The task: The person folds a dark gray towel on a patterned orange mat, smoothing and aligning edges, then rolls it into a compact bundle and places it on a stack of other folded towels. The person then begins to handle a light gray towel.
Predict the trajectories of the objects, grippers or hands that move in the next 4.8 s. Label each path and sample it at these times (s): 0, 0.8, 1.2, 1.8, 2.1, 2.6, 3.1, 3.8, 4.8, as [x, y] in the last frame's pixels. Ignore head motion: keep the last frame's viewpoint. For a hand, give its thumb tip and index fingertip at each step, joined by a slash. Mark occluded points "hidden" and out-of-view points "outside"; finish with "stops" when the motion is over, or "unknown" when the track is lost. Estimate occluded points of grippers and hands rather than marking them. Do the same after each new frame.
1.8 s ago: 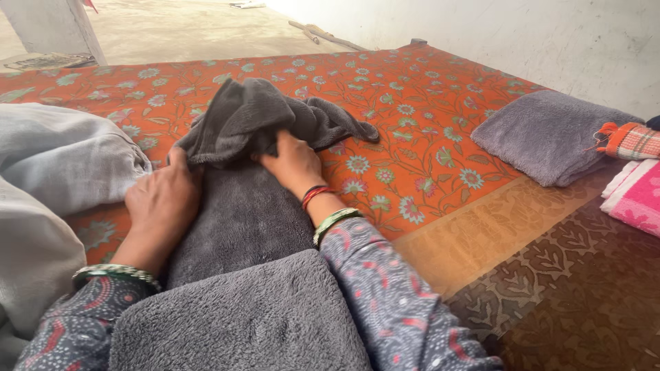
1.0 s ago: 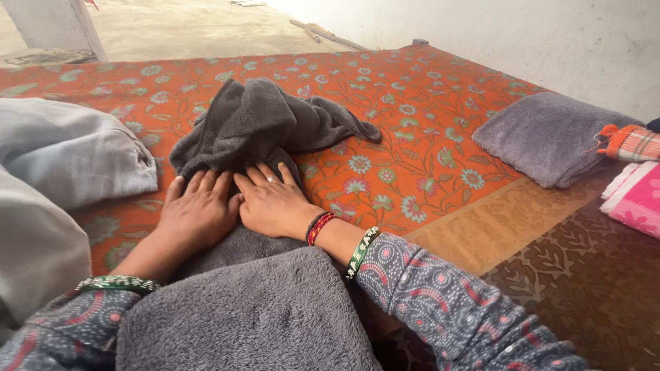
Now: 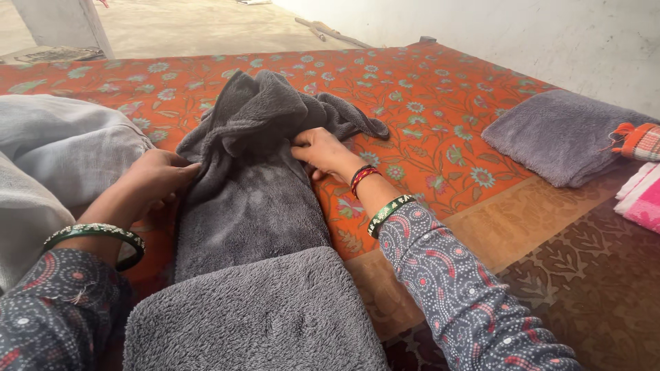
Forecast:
dark gray towel: [253, 216] [250, 215] [247, 213] [247, 215] [244, 213] [242, 213] [248, 216] [241, 199] [252, 203]
left hand: [200, 169]/[194, 177] [203, 142]/[188, 147] [204, 147]/[204, 152] [213, 159]/[207, 167] [190, 134]/[182, 124] [192, 162]/[173, 135] [242, 182]/[233, 149] [308, 250]/[328, 222] [305, 243]/[291, 232]
right hand: [291, 152]/[289, 150] [260, 137]/[275, 148] [238, 152]/[226, 133] [227, 188]/[229, 151] [226, 138]/[221, 130] [238, 170]/[237, 145] [246, 190]/[238, 165] [267, 157]/[294, 147] [260, 183]/[277, 170]

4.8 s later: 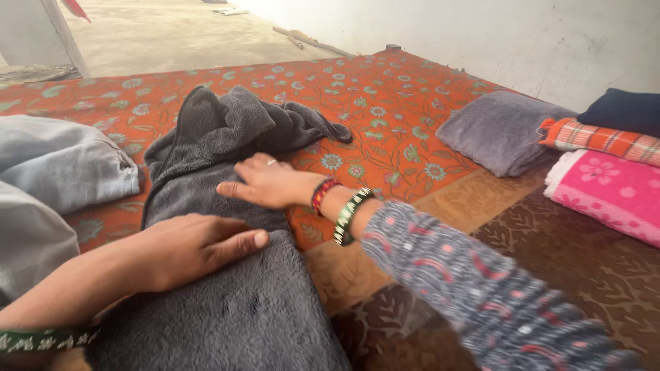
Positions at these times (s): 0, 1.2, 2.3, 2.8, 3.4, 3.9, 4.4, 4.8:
dark gray towel: [219, 211] [229, 290] [233, 310] [231, 266] [229, 248] [224, 245] [219, 242] [224, 237]
left hand: [261, 242]/[254, 235] outside [227, 288]/[221, 292] [209, 214]/[204, 216] [190, 194]/[180, 180] [172, 170]/[170, 174] [155, 185]/[157, 167] [179, 159]/[191, 160]
right hand: [227, 193]/[246, 180] [223, 340]/[193, 304] outside/[224, 317] [218, 266]/[209, 234] [214, 211]/[223, 192] [190, 173]/[186, 164] [232, 158]/[239, 162] [240, 152]/[239, 151]

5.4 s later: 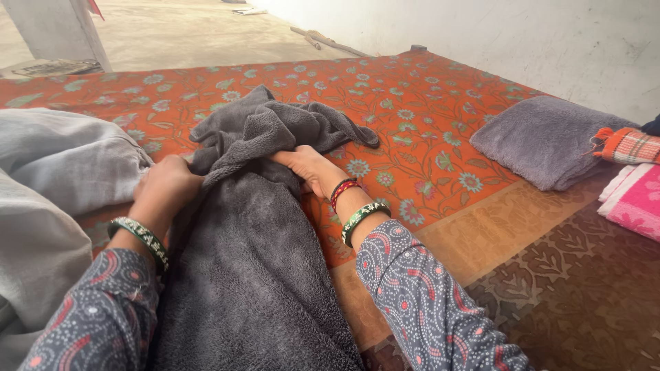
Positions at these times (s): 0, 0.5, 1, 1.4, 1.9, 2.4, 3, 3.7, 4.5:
left hand: [209, 180]/[188, 173] [185, 154]/[160, 145] [251, 179]/[235, 168] [218, 161]/[211, 170] [203, 140]/[205, 156] [200, 124]/[215, 141] [200, 165]/[204, 164] [235, 174]/[229, 180] [235, 197]/[225, 169]
right hand: [266, 163]/[265, 156] [275, 156]/[282, 151] [275, 148]/[280, 137] [284, 152]/[278, 150] [285, 142]/[286, 142] [272, 150]/[270, 154] [280, 152]/[285, 136] [267, 145]/[274, 139] [241, 204]/[241, 169]

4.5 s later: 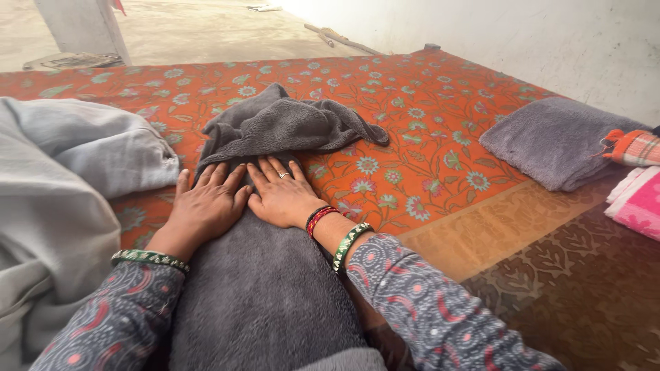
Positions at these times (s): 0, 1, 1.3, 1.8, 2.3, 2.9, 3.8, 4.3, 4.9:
dark gray towel: [258, 239] [277, 363] outside outside outside outside [280, 294] [277, 271] [281, 271]
left hand: [247, 190]/[238, 164] [252, 359]/[258, 344] outside outside outside outside [340, 323]/[329, 243] [312, 315]/[298, 247] [287, 288]/[277, 238]
right hand: [252, 197]/[253, 164] outside/[266, 342] outside outside outside outside [373, 258]/[318, 251] [320, 286]/[336, 250] [326, 333]/[329, 270]

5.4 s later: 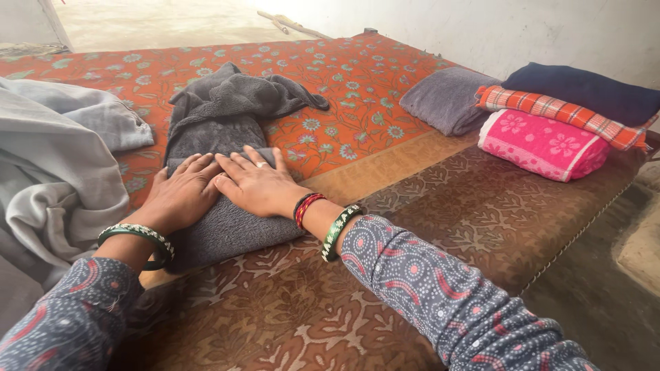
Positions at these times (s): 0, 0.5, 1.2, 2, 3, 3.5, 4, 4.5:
dark gray towel: [225, 170] [222, 174] [215, 163] [244, 231] [237, 195] [232, 170] [232, 164] [236, 169]
left hand: [223, 180]/[223, 157] [217, 175]/[214, 157] [227, 233]/[251, 174] [248, 244]/[254, 257] [199, 119]/[179, 121] [203, 93]/[197, 92] [225, 133]/[228, 132] [224, 117]/[227, 116]
right hand: [219, 183]/[221, 152] [219, 187]/[233, 158] [251, 169]/[234, 158] [231, 261]/[212, 254] [218, 158]/[227, 149] [205, 108]/[226, 100] [225, 75]/[222, 66] [191, 99]/[192, 94]

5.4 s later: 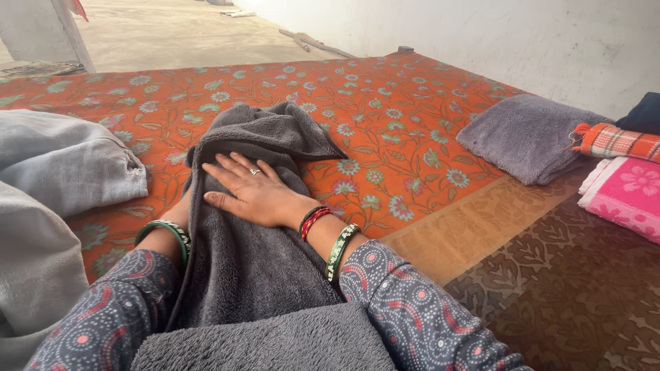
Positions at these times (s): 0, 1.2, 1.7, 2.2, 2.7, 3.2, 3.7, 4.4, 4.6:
dark gray towel: [258, 247] [257, 241] [253, 248] [253, 244] [252, 241] [255, 244] [250, 230] [256, 243] [254, 242]
left hand: [217, 177]/[220, 176] [171, 166]/[173, 168] [183, 160]/[165, 152] [203, 142]/[185, 145] [209, 156]/[177, 146] [297, 218]/[292, 189] [325, 280]/[339, 246] [277, 211]/[273, 207] [196, 172]/[190, 175]
right hand: [207, 200]/[205, 164] [237, 160]/[241, 156] [205, 227]/[201, 201] [280, 172]/[300, 173] [287, 143]/[296, 137] [256, 149]/[278, 168] [276, 172]/[285, 172] [266, 139]/[278, 133] [212, 180]/[211, 172]

